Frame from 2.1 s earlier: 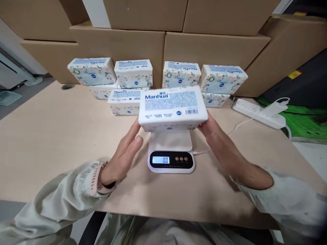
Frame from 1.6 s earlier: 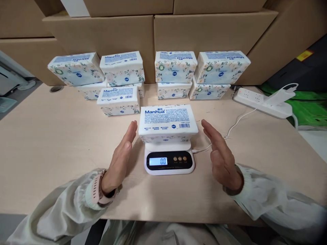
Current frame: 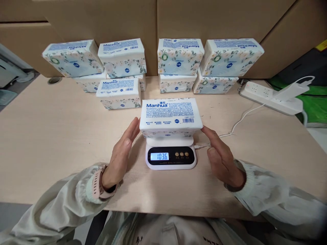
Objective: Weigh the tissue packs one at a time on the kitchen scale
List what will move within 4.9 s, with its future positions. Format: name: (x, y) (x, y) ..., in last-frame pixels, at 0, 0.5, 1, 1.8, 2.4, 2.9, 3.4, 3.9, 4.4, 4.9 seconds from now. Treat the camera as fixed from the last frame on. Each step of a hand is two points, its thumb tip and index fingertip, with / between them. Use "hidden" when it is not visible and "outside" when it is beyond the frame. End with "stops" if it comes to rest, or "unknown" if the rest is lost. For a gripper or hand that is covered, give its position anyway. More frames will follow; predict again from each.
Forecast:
white floral tissue pack: (170, 117) (170, 117) (170, 117) (225, 94) (220, 95) stops
white floral tissue pack: (119, 93) (119, 93) (119, 93) (119, 93) (119, 93) (152, 97) (170, 114) stops
left hand: (129, 137)/(139, 115) (131, 136)/(140, 116) (131, 136)/(140, 117) (217, 88)/(218, 91) (79, 89)/(93, 90) (118, 116)/(135, 95) (139, 135)/(144, 109) (130, 133)/(145, 113) stops
right hand: (204, 148)/(203, 125) (204, 147)/(203, 124) (204, 146)/(203, 124) (223, 103)/(241, 90) (143, 75)/(141, 85) (185, 101)/(172, 88) (206, 139)/(208, 112) (209, 139)/(206, 116) (205, 141)/(203, 119) (206, 142)/(204, 119)

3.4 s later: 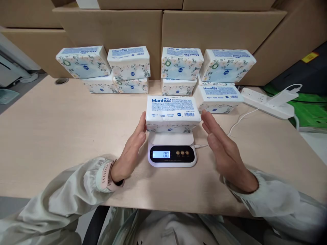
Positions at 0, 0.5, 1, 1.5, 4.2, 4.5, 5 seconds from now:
white floral tissue pack: (129, 63) (129, 63) (129, 63) (129, 63) (164, 98) (175, 116) (176, 116)
left hand: (144, 131)/(149, 108) (136, 129)/(150, 112) (137, 128)/(150, 112) (137, 128)/(150, 112) (135, 109)/(148, 87) (145, 130)/(148, 107) (137, 132)/(146, 112)
right hand: (206, 136)/(207, 112) (209, 137)/(206, 116) (205, 139)/(203, 118) (206, 140)/(204, 119) (192, 102)/(180, 87) (204, 138)/(205, 112) (207, 141)/(208, 118)

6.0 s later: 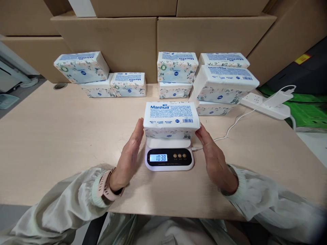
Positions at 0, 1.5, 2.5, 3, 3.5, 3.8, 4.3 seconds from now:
white floral tissue pack: (171, 120) (262, 37) (243, 55) stops
white floral tissue pack: (128, 84) (128, 84) (128, 84) (136, 93) (156, 101) (172, 120) (172, 121)
left hand: (134, 137)/(145, 117) (209, 51)/(220, 25) (113, 88)/(109, 81) (113, 89)/(115, 89) (120, 104)/(147, 93) (144, 128)/(154, 109) (134, 135)/(145, 117)
right hand: (202, 144)/(200, 121) (294, 73)/(320, 25) (141, 76)/(143, 81) unknown

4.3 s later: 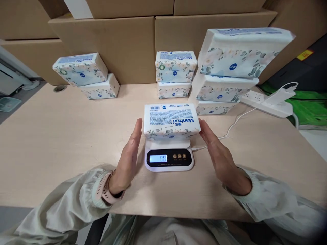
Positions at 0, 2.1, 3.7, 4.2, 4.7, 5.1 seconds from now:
white floral tissue pack: (80, 69) (80, 69) (80, 69) (139, 101) (168, 123) (168, 122)
right hand: (206, 141)/(201, 120) (205, 140)/(199, 119) (89, 44)/(91, 61) (182, 133)/(175, 104) (197, 153)/(199, 124) (206, 150)/(206, 125)

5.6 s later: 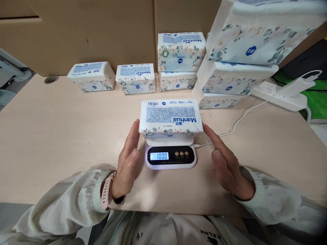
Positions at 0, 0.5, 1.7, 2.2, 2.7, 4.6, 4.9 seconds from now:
white floral tissue pack: (92, 77) (92, 77) (92, 77) (91, 76) (89, 92) (170, 121) (170, 121)
left hand: (139, 147)/(140, 119) (142, 146)/(141, 117) (95, 63)/(88, 50) (79, 65)/(78, 67) unknown
right hand: (209, 152)/(208, 125) (206, 148)/(207, 123) (149, 70)/(148, 51) (79, 63)/(100, 78) (78, 70)/(110, 84) (207, 151)/(208, 121) (206, 151)/(208, 122)

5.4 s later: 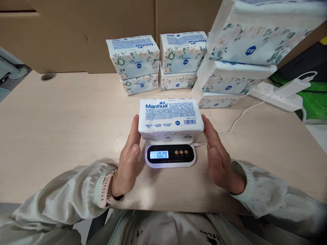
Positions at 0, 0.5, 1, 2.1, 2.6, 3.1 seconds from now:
white floral tissue pack: (263, 32) (263, 32) (263, 32) (263, 32) (263, 32) (231, 63)
white floral tissue pack: (171, 119) (171, 119) (171, 119) (103, 103) (97, 103) (97, 103)
left hand: (138, 142)/(140, 113) (139, 143)/(141, 114) (135, 142)/(137, 114) (84, 104)/(81, 89) (153, 19)/(187, 32) (170, 80)/(185, 52)

